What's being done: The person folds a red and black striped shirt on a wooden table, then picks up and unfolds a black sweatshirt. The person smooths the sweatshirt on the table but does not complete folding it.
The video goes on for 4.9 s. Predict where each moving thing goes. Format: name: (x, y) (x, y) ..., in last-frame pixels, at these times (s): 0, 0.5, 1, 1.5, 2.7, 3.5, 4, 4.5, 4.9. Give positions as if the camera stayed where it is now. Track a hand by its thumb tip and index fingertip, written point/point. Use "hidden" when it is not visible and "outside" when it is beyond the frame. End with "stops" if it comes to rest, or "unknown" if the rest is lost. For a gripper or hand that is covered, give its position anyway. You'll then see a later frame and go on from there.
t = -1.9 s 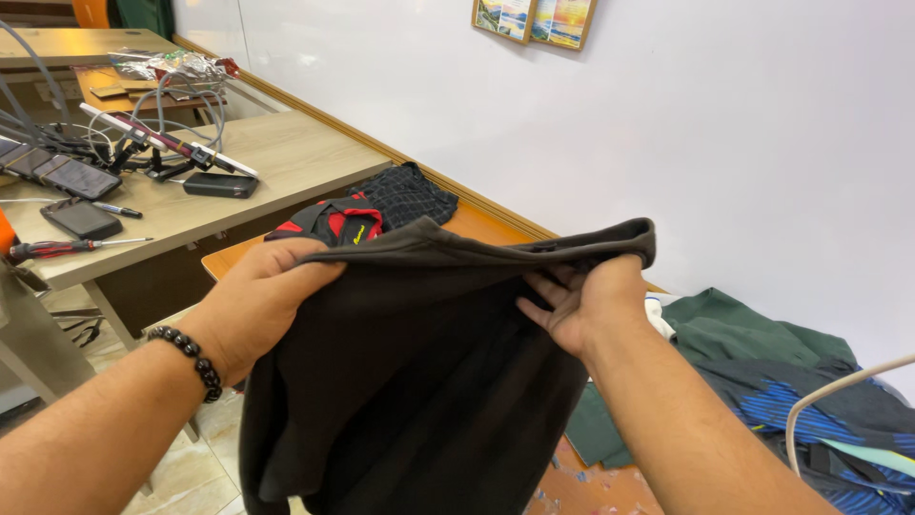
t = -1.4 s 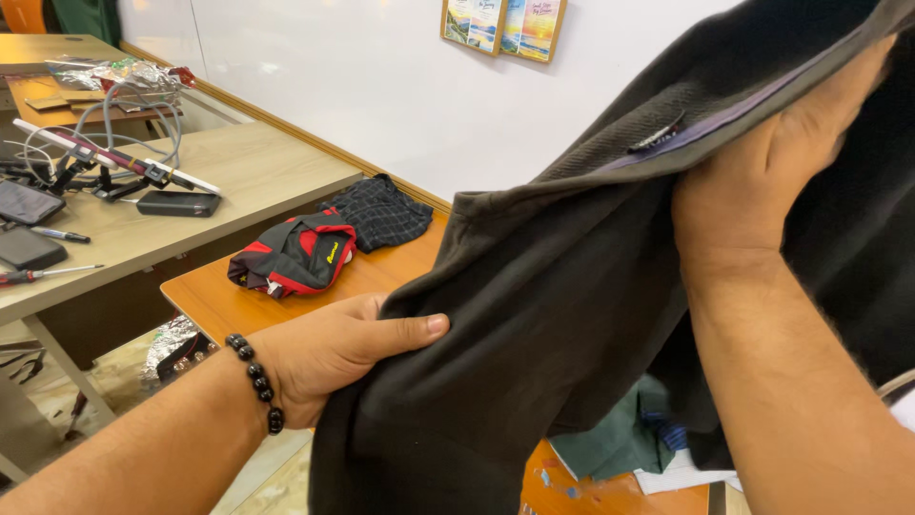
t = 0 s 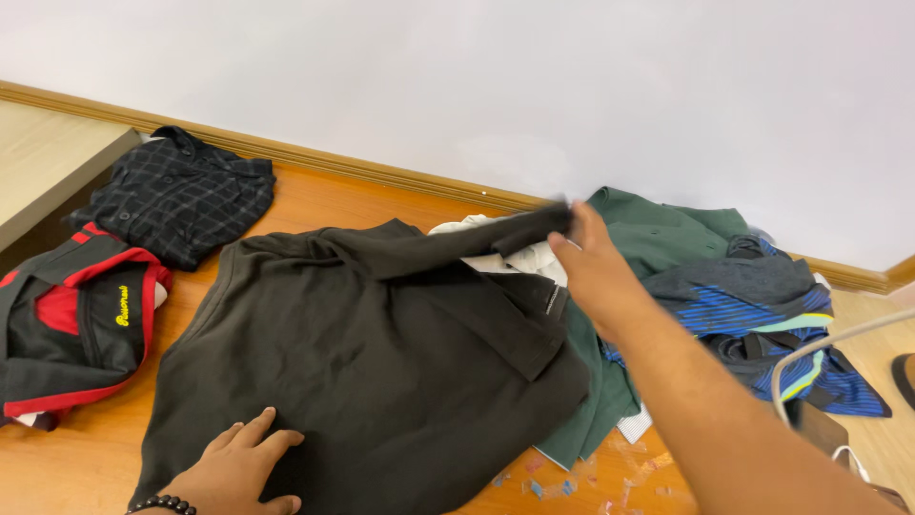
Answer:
black sweatshirt: (365, 365) (354, 358) (369, 366) (378, 361) (366, 365) (371, 349) (375, 374) (395, 365) (412, 343)
left hand: (294, 510)/(297, 437) (284, 499)/(288, 420) (290, 508)/(290, 429) (303, 513)/(286, 442) (133, 500)/outside outside/(100, 480) (80, 508)/(73, 497) (38, 460)/(38, 453) (74, 371)/(89, 356)
right hand: (550, 232)/(572, 200) (531, 386)/(561, 374) (524, 365)/(532, 358) (567, 287)/(584, 258) (559, 366)/(566, 364) (612, 322)/(616, 329) (584, 431)/(566, 382) (641, 332)/(641, 328) (644, 289)/(647, 271)

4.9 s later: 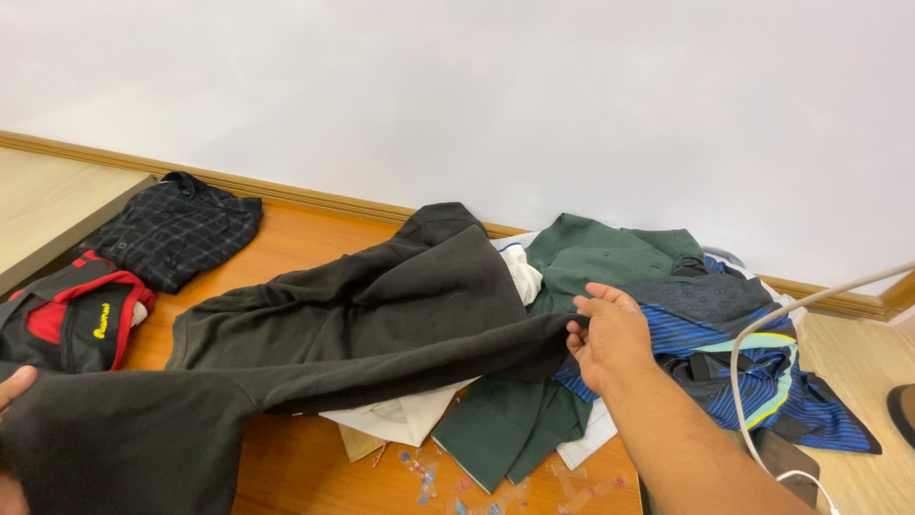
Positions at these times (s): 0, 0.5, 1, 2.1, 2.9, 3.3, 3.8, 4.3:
left hand: (55, 364)/(74, 354) (163, 360)/(145, 355) (166, 415)/(140, 425) (122, 450)/(62, 466) (116, 434)/(149, 463) (140, 338)/(201, 325) (202, 418)/(220, 434) (185, 381)/(206, 381)
right hand: (582, 304)/(589, 288) (504, 312)/(516, 287) (532, 338)/(540, 319) (511, 353)/(516, 330) (419, 334)/(424, 324) (309, 395)/(281, 410) (425, 388)/(432, 402) (501, 312)/(514, 315)

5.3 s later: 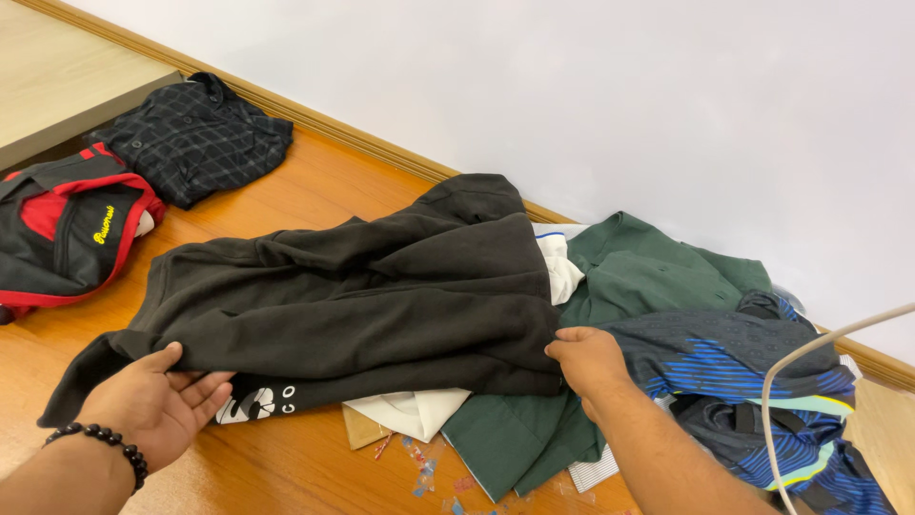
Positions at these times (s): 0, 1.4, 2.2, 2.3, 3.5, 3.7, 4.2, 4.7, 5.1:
black sweatshirt: (357, 308) (359, 306) (351, 309) (356, 312) (353, 325) (354, 340) (350, 369) (361, 367) (368, 354)
left hand: (173, 348)/(199, 358) (141, 348)/(99, 363) (100, 387)/(77, 387) (84, 391)/(72, 401) (61, 418)/(64, 426) (33, 414)/(34, 420) (66, 438)/(47, 437) (189, 334)/(165, 285) (209, 315)/(212, 303)
right hand: (547, 345)/(555, 331) (538, 355)/(565, 334) (552, 346)/(562, 343) (563, 346)/(576, 336) (565, 375)/(556, 370) (586, 363)/(580, 370) (584, 365)/(594, 366) (525, 302)/(531, 273) (519, 303)/(504, 258)

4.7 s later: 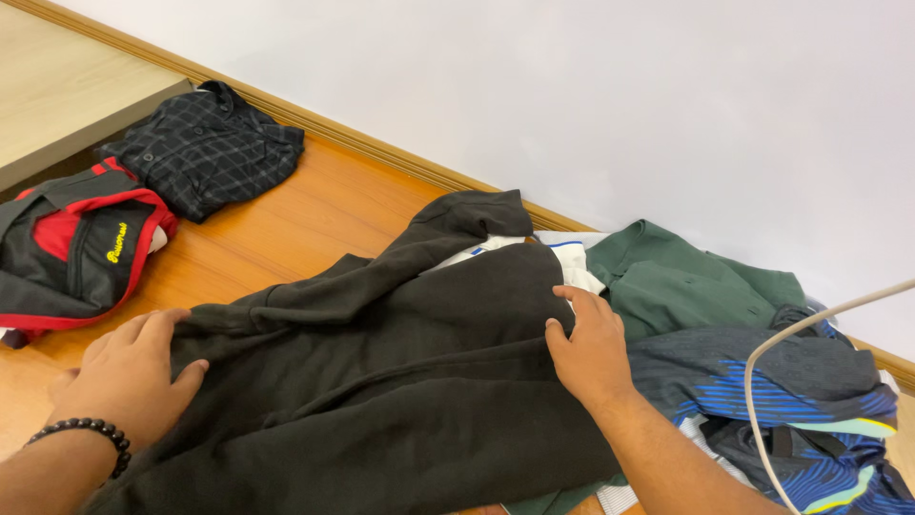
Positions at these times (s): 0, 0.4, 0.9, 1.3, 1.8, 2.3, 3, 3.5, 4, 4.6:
black sweatshirt: (379, 393) (386, 381) (372, 360) (391, 359) (376, 354) (369, 357) (360, 407) (365, 403) (358, 401) (364, 409)
left hand: (200, 365)/(175, 314) (221, 341)/(223, 328) (171, 281)/(173, 280) (245, 302)/(229, 268) (175, 224)/(180, 232) (156, 206)/(168, 206) (105, 383)/(117, 360) (103, 395)/(138, 382) (130, 293)/(149, 286) (171, 388)/(162, 340)
right hand: (552, 325)/(557, 293) (544, 324)/(526, 275) (519, 304)/(533, 288) (551, 296)/(565, 270) (560, 300)/(559, 301) (596, 310)/(586, 295) (590, 371)/(573, 357) (598, 344)/(591, 356) (590, 336)/(580, 294) (542, 353)/(544, 330)

